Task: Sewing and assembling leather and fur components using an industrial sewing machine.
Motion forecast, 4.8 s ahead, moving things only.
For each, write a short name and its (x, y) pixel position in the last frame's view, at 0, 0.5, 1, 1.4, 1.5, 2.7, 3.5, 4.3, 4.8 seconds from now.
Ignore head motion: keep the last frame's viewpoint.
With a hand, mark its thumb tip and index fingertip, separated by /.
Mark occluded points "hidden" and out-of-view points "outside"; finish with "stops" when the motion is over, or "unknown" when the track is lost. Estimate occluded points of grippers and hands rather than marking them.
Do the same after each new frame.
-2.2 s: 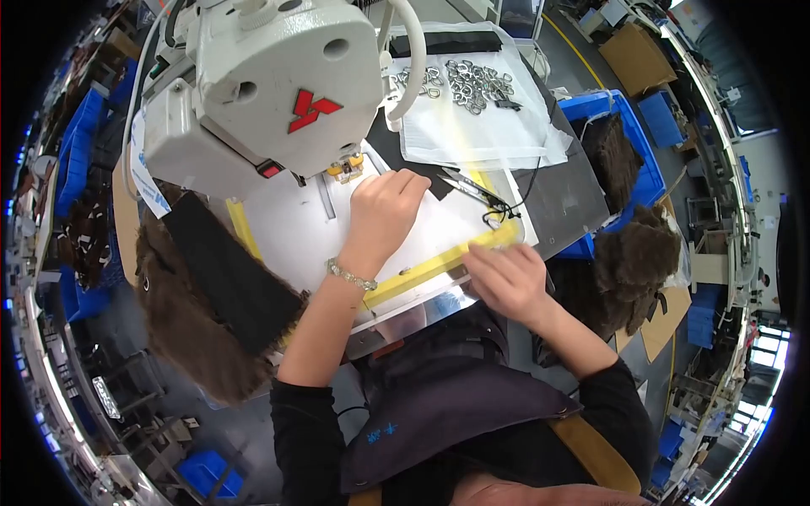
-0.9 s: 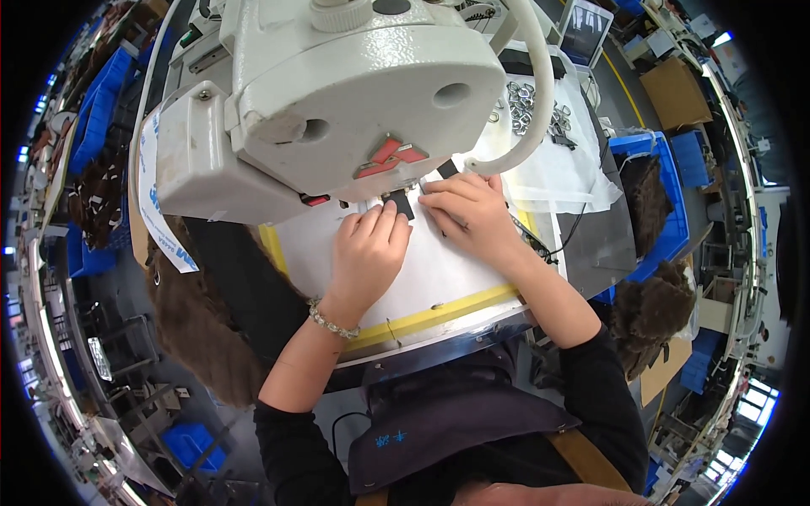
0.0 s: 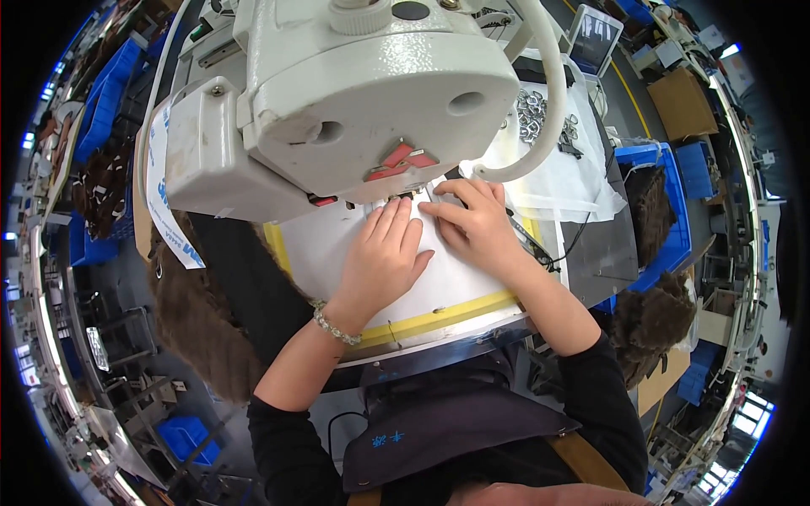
brown fur panel with black backing: (243, 285) (243, 285) (243, 285) (243, 285) (243, 285) (383, 347) (449, 379) (437, 337) (437, 336)
left hand: (426, 253)/(414, 223) (426, 253)/(416, 221) (426, 253)/(418, 221) (427, 253)/(419, 221) (427, 253)/(420, 220) (413, 419)/(421, 413) (415, 356)/(454, 336) (408, 237)/(419, 212) (409, 239)/(421, 213)
right hand: (446, 220)/(427, 209) (445, 220)/(431, 209) (447, 220)/(432, 209) (447, 219)/(433, 209) (447, 219)/(433, 208) (407, 324)/(367, 302) (484, 348)/(482, 351) (465, 326)/(450, 316) (466, 328)/(449, 317)

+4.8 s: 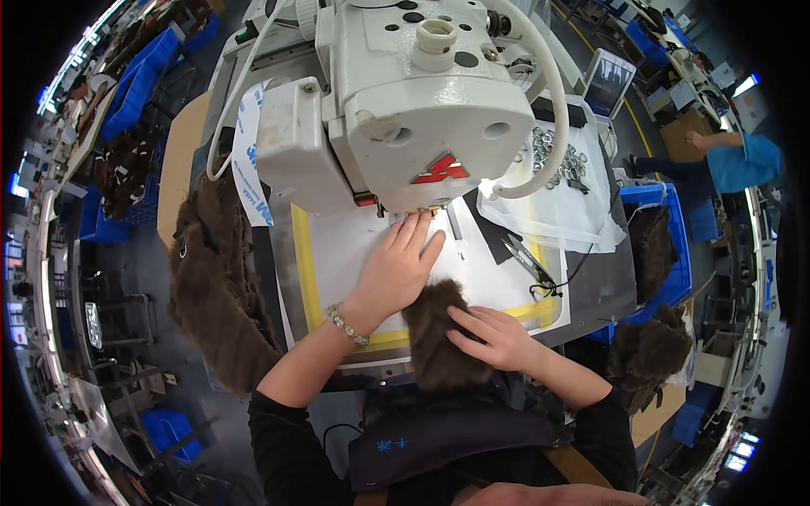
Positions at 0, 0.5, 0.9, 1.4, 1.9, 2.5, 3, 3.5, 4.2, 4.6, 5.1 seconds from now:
brown fur panel with black backing: (445, 342) (447, 341) (450, 341) (452, 340) (448, 354) (440, 315) stops
left hand: (425, 255)/(439, 232) (422, 256)/(438, 230) (409, 335)/(437, 303) (422, 336)/(429, 312) (425, 330)/(432, 313) (414, 260)/(420, 243) (404, 246)/(410, 232) (404, 246)/(412, 230) (401, 244)/(405, 236) (397, 246)/(398, 240) (401, 244)/(402, 243)
right hand: (470, 343)/(455, 331) (471, 343)/(455, 331) (471, 342)/(455, 325) (469, 329)/(464, 314) (461, 331)/(457, 320) (448, 263)/(445, 251) (441, 247)/(441, 237) (444, 247)/(443, 237) (444, 246)/(445, 237) (453, 240)/(446, 228) (459, 246)/(446, 229)

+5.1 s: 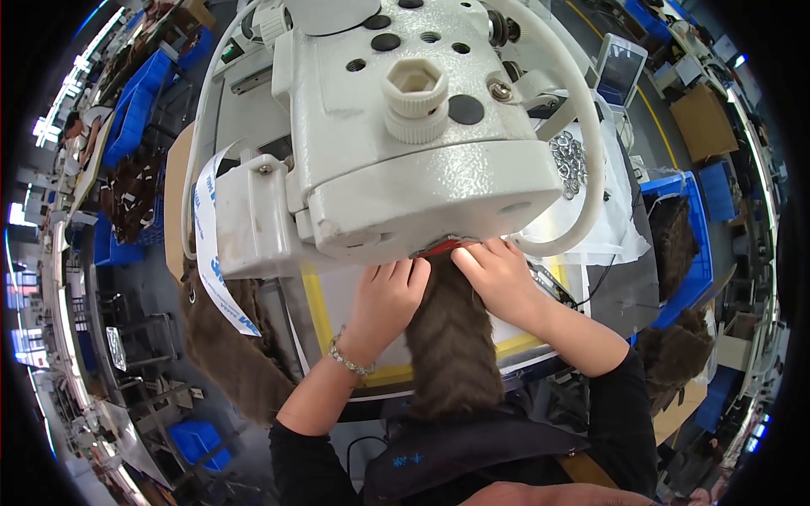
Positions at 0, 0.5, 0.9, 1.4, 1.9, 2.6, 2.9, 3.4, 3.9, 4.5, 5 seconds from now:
left hand: (413, 272)/(414, 271) (410, 278)/(410, 269) (411, 278)/(413, 269) (410, 279)/(410, 273) (409, 278)/(409, 276) (410, 272)/(410, 275) (405, 294)/(413, 275) (439, 320)/(445, 291) (454, 288)/(471, 264) (442, 290)/(456, 268) (448, 307)/(459, 277)
right hand: (474, 269)/(459, 253) (470, 269)/(461, 255) (465, 268)/(461, 263) (467, 271)/(462, 265) (469, 273)/(463, 264) (471, 267)/(463, 255) (472, 294)/(449, 273) (486, 340)/(462, 317) (485, 343)/(466, 325) (498, 343)/(482, 324) (494, 353)/(478, 338)

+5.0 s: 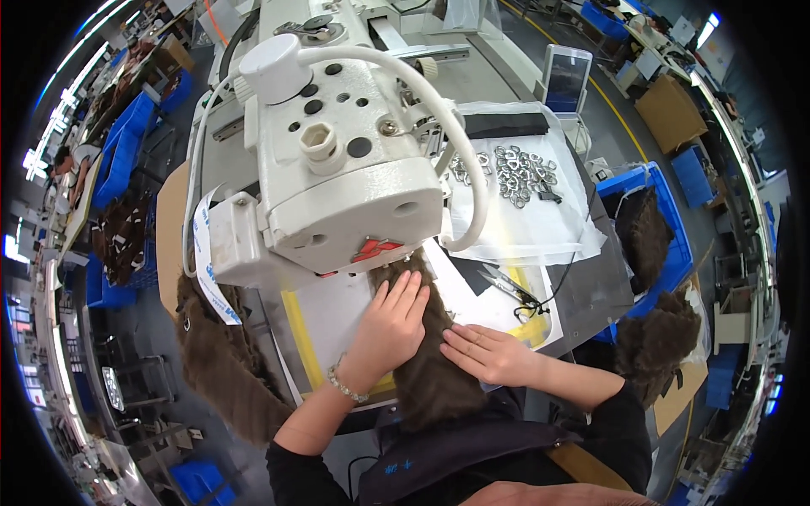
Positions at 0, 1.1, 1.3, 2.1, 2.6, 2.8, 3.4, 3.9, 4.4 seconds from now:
silver metal ring: hidden hidden hidden (429, 316) (420, 328) (421, 335) (407, 293) hidden hidden
small black loop tab: hidden (441, 349) (438, 347) (419, 334) (419, 318) (416, 315) (409, 293) (412, 256) (403, 263)
left hand: (420, 320)/(426, 291) (428, 351)/(440, 346) (422, 348)/(435, 344) (410, 347)/(413, 344) (413, 339)/(417, 339) (410, 344)/(416, 335) (398, 301)/(391, 290) (398, 303)/(382, 262) (402, 292)/(389, 255)
right hand: (469, 358)/(451, 346) (443, 356)/(445, 346) (476, 274)/(483, 267) (439, 316)/(439, 305) (430, 332)/(421, 320) (430, 327)/(421, 325) (415, 298)/(408, 289) (421, 259)/(419, 249) (413, 273)/(405, 264)

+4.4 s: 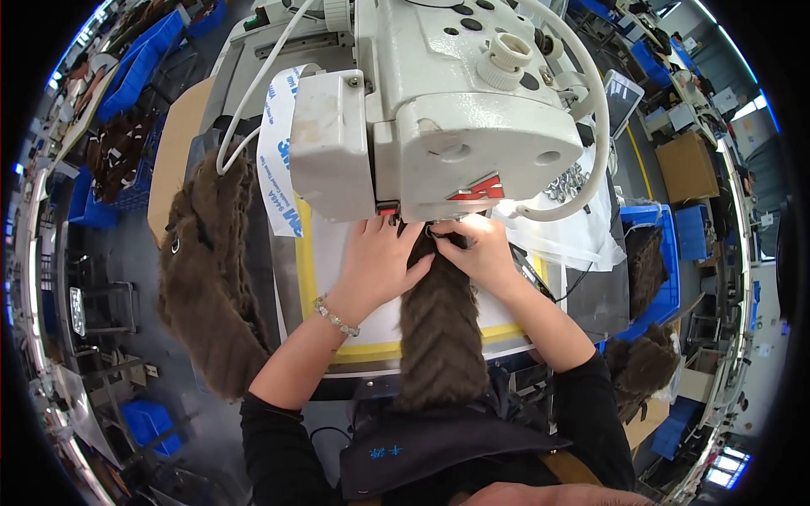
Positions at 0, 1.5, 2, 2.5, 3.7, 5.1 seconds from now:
left hand: (423, 258)/(421, 217) (421, 256)/(424, 220) (419, 252)/(424, 221) (417, 250)/(422, 225) (417, 242)/(423, 221) (418, 242)/(417, 228)
right hand: (440, 242)/(436, 229) (443, 242)/(440, 231) (453, 239)/(453, 227) (440, 237)/(441, 226) (443, 239)/(442, 226) (447, 269)/(438, 229)

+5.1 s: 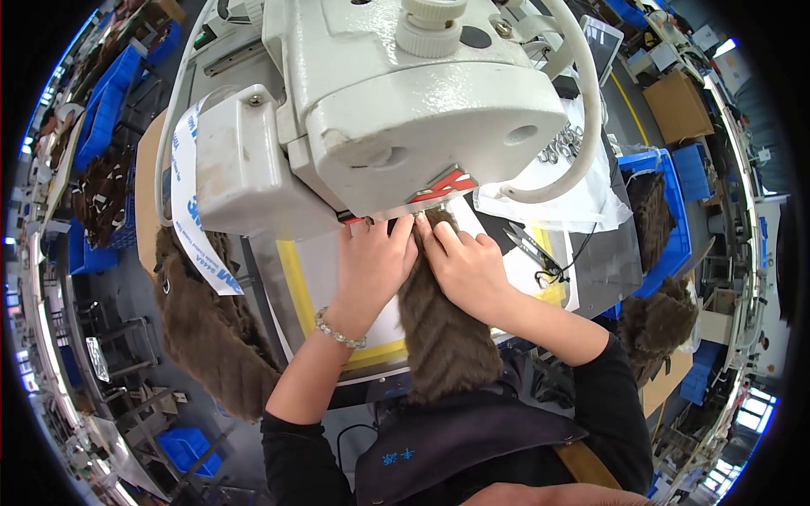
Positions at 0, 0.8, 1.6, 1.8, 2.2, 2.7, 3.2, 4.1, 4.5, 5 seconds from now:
brown fur panel with black backing: (445, 319) (440, 322) (442, 318) (438, 315) (442, 317) (440, 313) (455, 347) (465, 366) (466, 371) (445, 371)
long black strap: hidden hidden hidden hidden hidden hidden (441, 253) (465, 279) (460, 291) (410, 295)
silver metal ring: hidden hidden hidden hidden hidden (418, 216) (452, 323) (469, 355) (470, 362) hidden
small black loop tab: hidden hidden hidden hidden hidden (416, 207) (449, 309) (467, 340) (468, 347) hidden
left hand: (406, 232)/(403, 218) (406, 245)/(404, 216) (403, 253)/(395, 205) (398, 254)/(390, 202) (402, 271)/(393, 211) (408, 330)/(386, 260) (455, 362)/(432, 294) (449, 368)/(446, 296) (450, 372)/(440, 298) (413, 345)/(368, 296)
right hand: (441, 255)/(425, 215) (432, 255)/(423, 210) (428, 245)/(421, 203) (427, 247)/(417, 204) (432, 257)/(420, 210) (464, 295)/(465, 224) (462, 361)/(450, 332) (479, 319)/(468, 336) (481, 331)/(456, 327) (434, 353)/(438, 338)

